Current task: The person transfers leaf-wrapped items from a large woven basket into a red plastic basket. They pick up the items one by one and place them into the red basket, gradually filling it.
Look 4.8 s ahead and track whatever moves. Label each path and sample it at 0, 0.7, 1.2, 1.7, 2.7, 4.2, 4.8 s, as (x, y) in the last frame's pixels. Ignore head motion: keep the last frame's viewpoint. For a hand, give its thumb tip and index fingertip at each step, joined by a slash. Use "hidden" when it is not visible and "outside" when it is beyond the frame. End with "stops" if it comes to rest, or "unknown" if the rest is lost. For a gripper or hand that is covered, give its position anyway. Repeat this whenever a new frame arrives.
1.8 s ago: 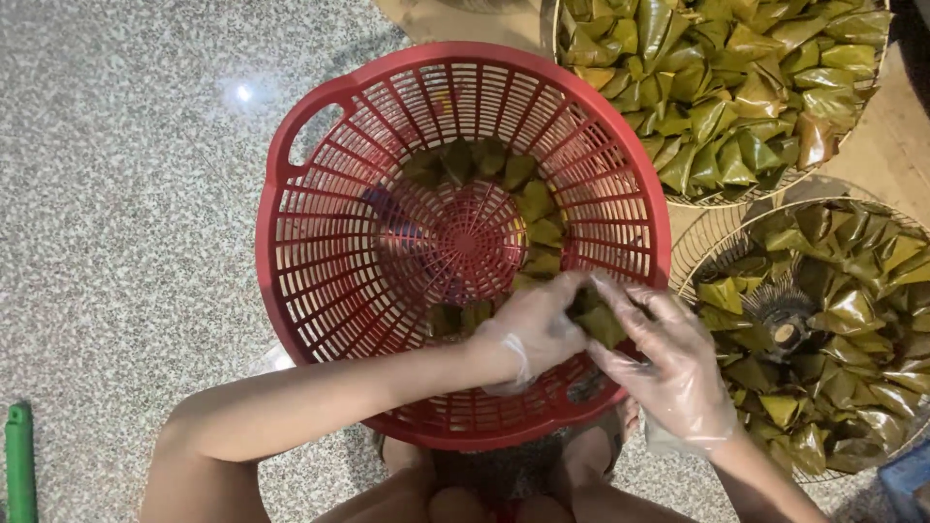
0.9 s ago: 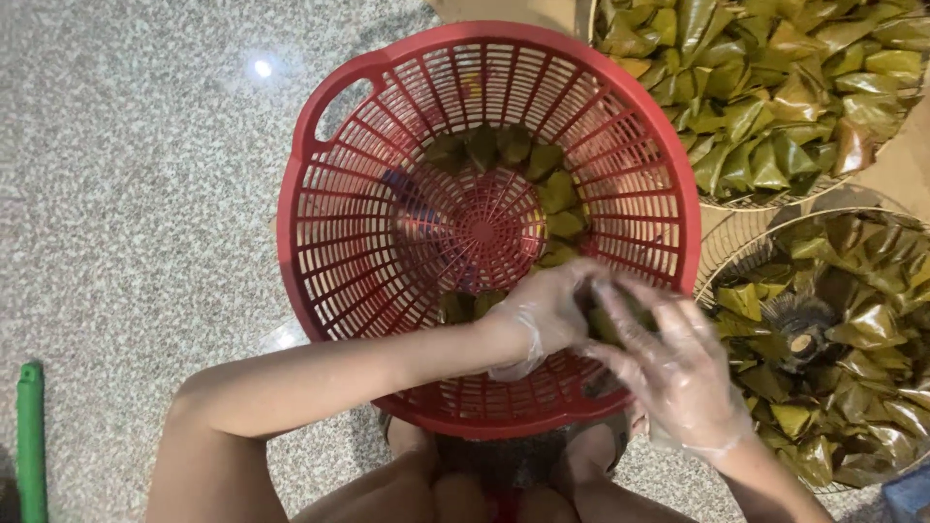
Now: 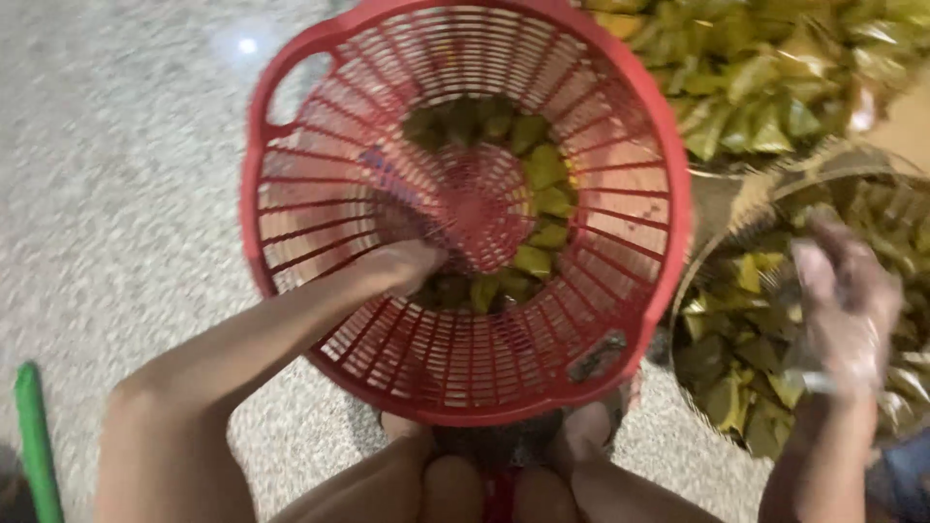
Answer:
leaf-wrapped pyramid cake: (429, 288) (451, 285) (472, 284) (508, 287) (543, 237) (545, 254) (401, 159)
left hand: (419, 274)/(432, 274) (429, 255)/(432, 263) (442, 267)/(449, 261) (455, 277)/(452, 279) (529, 263)/(511, 240) (501, 274)/(507, 261) (378, 141)/(389, 148)
right hand: (799, 256)/(812, 219) (470, 291)/(467, 283) (477, 296)/(484, 282) (495, 281)/(487, 259) (524, 261)/(518, 205) (517, 288)/(530, 237) (660, 257)/(691, 204)

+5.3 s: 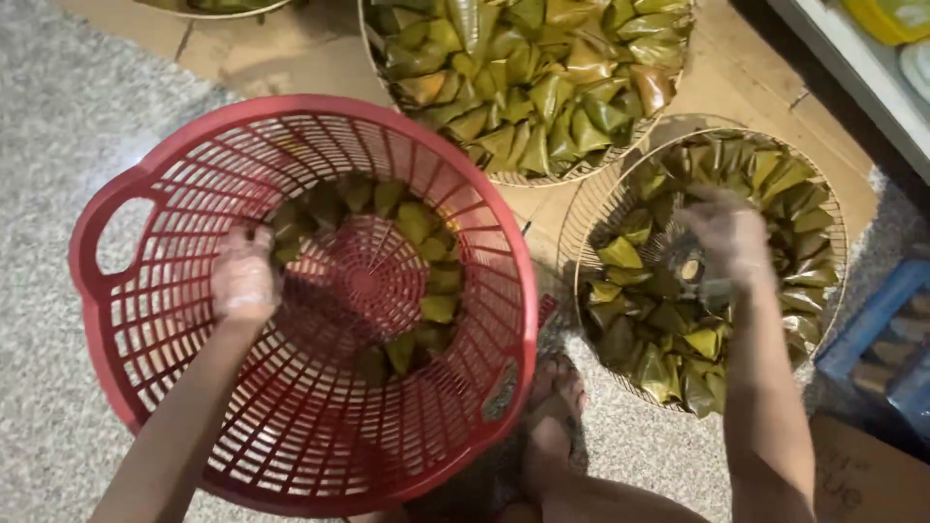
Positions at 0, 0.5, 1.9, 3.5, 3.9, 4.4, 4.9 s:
leaf-wrapped pyramid cake: (291, 222) (288, 241) stops
leaf-wrapped pyramid cake: (697, 200) (687, 178) (282, 281) (271, 277) stops
leaf-wrapped pyramid cake: hidden hidden hidden (285, 294) (283, 299) (369, 334) (379, 315)
left hand: (266, 270)/(264, 244) (291, 284)/(282, 219) (242, 292)/(241, 262) (253, 305)/(254, 301) (234, 304)/(238, 291) (344, 338)/(342, 322) (378, 363)/(372, 292)
right hand: (682, 209)/(693, 185) (688, 177)/(691, 165) (675, 251)/(661, 198) (683, 209)/(682, 197) (703, 207)/(701, 195) (495, 344)/(467, 293) (405, 333)/(405, 298)

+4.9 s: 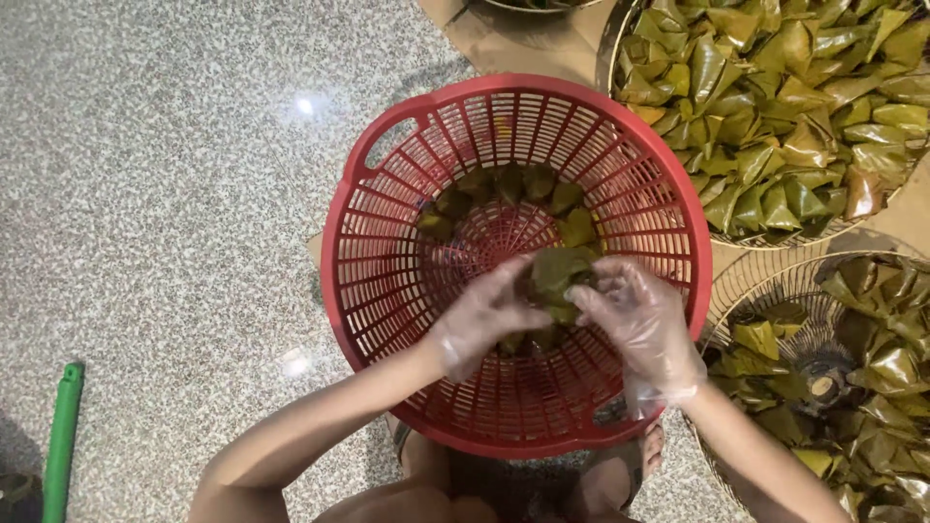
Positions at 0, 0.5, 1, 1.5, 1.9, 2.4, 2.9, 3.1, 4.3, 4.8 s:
leaf-wrapped pyramid cake: (559, 276) (562, 299) (557, 320) (550, 313) (582, 294) (453, 251) (439, 211) stops
leaf-wrapped pyramid cake: hidden hidden hidden hidden hidden hidden (779, 298) (791, 307) (451, 304) (457, 304)
left hand: (550, 313)/(557, 256) (578, 352)/(573, 285) (560, 365)/(566, 309) (556, 328)/(569, 304) (553, 345)/(592, 223) (474, 270)/(488, 260) (423, 295)/(442, 302) (435, 304)/(464, 301) (428, 294)/(448, 271) (431, 291)/(435, 294)
right hand: (573, 301)/(583, 273) (561, 324)/(581, 285) (600, 327)/(589, 315) (563, 357)/(563, 329) (609, 307)/(617, 274) (768, 270)/(782, 246) (901, 307)/(873, 295) (796, 322)/(813, 286) (806, 295)/(808, 271) (739, 310)/(753, 287)

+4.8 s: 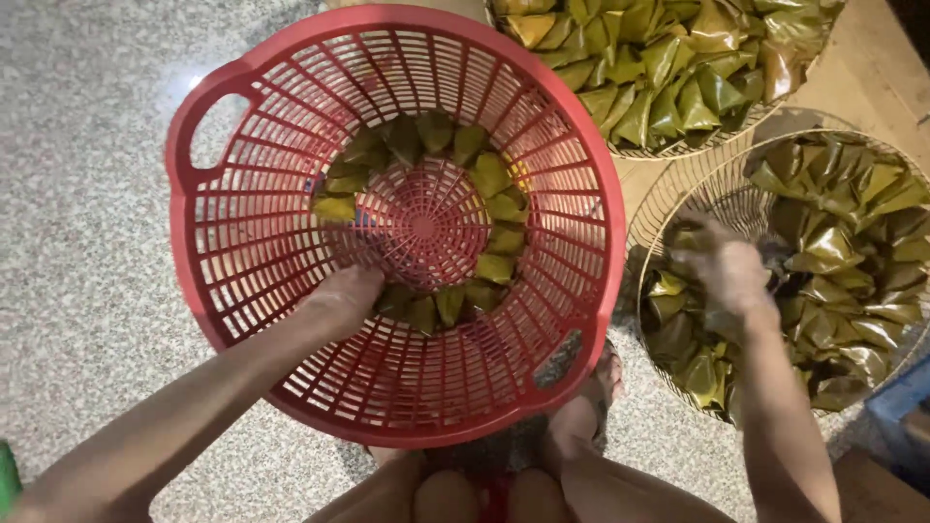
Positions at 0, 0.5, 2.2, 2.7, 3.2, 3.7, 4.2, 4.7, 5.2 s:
leaf-wrapped pyramid cake: (689, 244) (569, 328) (369, 301) stops
leaf-wrapped pyramid cake: hidden hidden (334, 239) (372, 246) (346, 261) (340, 258) hidden hidden hidden
leaf-wrapped pyramid cake: hidden hidden hidden (741, 169) (741, 169) (657, 200) (492, 227) (363, 249) (341, 251)
left hand: (357, 298)/(363, 299) (552, 346)/(568, 258) (323, 275)/(337, 262) (356, 270)/(364, 264) (332, 261)/(321, 271) (319, 284)/(335, 261) (276, 259)/(270, 219) (242, 242)/(250, 217) (262, 262)/(268, 235)
right hand: (675, 240)/(686, 211) (598, 354)/(581, 270) (692, 285)/(688, 246) (767, 213)/(755, 188) (655, 206)/(666, 157) (668, 218)/(694, 172) (670, 268)/(636, 205) (363, 241)/(365, 241) (369, 275)/(345, 242)

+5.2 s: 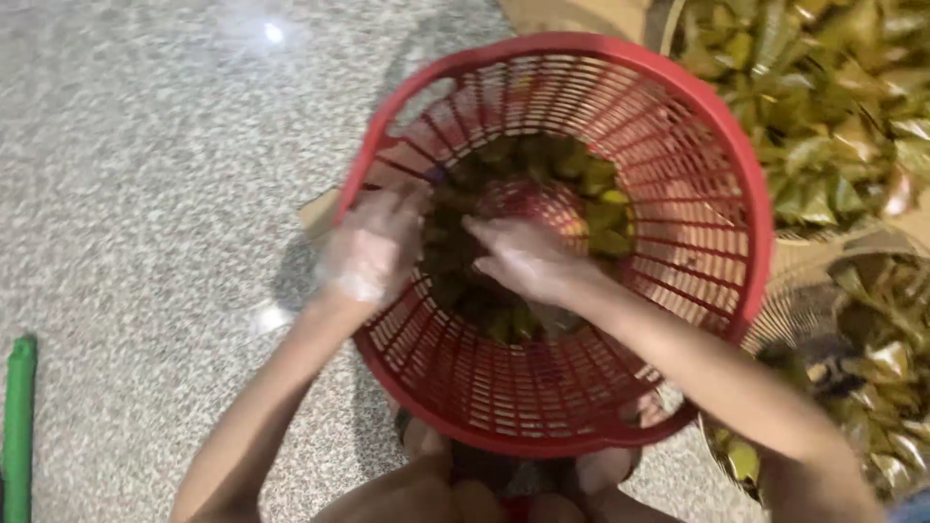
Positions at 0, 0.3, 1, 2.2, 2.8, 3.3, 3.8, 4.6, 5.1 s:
leaf-wrapped pyramid cake: hidden hidden (870, 342) (761, 341) (590, 239) (586, 232) (598, 236) stops
leaf-wrapped pyramid cake: hidden hidden hidden hidden hidden (829, 342) (809, 332) (743, 320) (567, 267)
left hand: (412, 223)/(424, 198) (494, 253)/(519, 216) (737, 356)/(777, 352) (766, 385)/(743, 311) (576, 252)/(593, 232) (545, 237)/(586, 212) (573, 244)/(576, 196) (709, 348)/(770, 279) (539, 250)/(536, 236)
right hand: (487, 263)/(471, 225) outside (862, 359)/(897, 343) (729, 349)/(792, 300) (868, 377)/outside (866, 355)/(901, 337) (785, 350)/(802, 328) (739, 348)/(770, 311) (851, 360)/(855, 333)

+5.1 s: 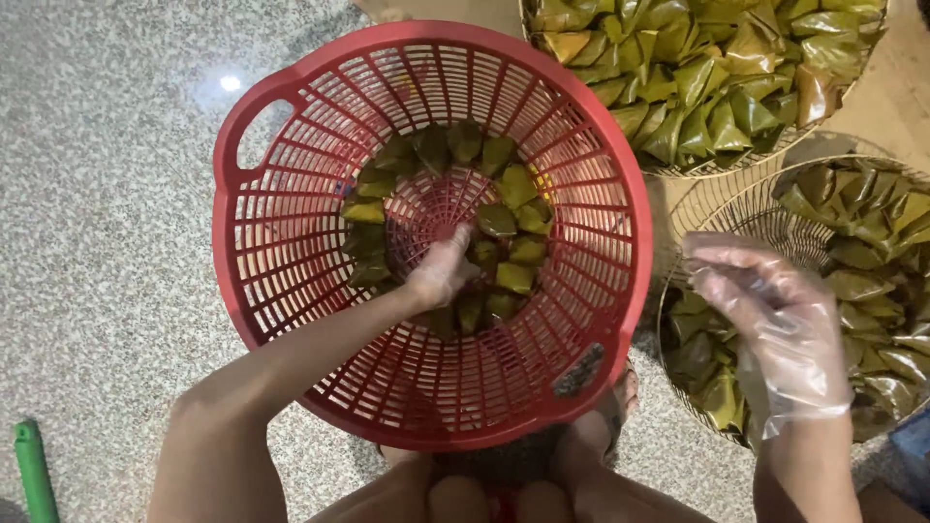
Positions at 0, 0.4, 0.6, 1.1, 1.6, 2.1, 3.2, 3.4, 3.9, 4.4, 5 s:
leaf-wrapped pyramid cake: (481, 254) (497, 249) stops
leaf-wrapped pyramid cake: hidden (773, 315) (773, 315) (757, 307) (621, 286) (472, 276) (477, 267) stops
leaf-wrapped pyramid cake: hidden hidden hidden hidden hidden (696, 299) (560, 303) (487, 272) (458, 282) stops
leaf-wrapped pyramid cake: hidden hidden hidden hidden hidden hidden hidden hidden (697, 318) (708, 300) (660, 296)
left hand: (455, 244)/(456, 231) (476, 259)/(474, 208) (475, 255)/(489, 202) (496, 269)/(500, 200) (589, 313)/(622, 225) (462, 259)/(468, 260) (550, 303)/(555, 274) (482, 243)/(488, 246) (451, 263)/(458, 263) (452, 257)/(446, 245) (441, 277)/(446, 252)
right hand: (712, 286)/(711, 258) (842, 281)/(857, 275) (868, 268)/(874, 260) (746, 318)/(762, 305) (629, 304)/(638, 247) (686, 313)/(683, 291) (595, 324)/(594, 285) (671, 307)/(673, 263) (715, 307)/(722, 263) (755, 293)/(738, 284) (713, 311)/(730, 269)

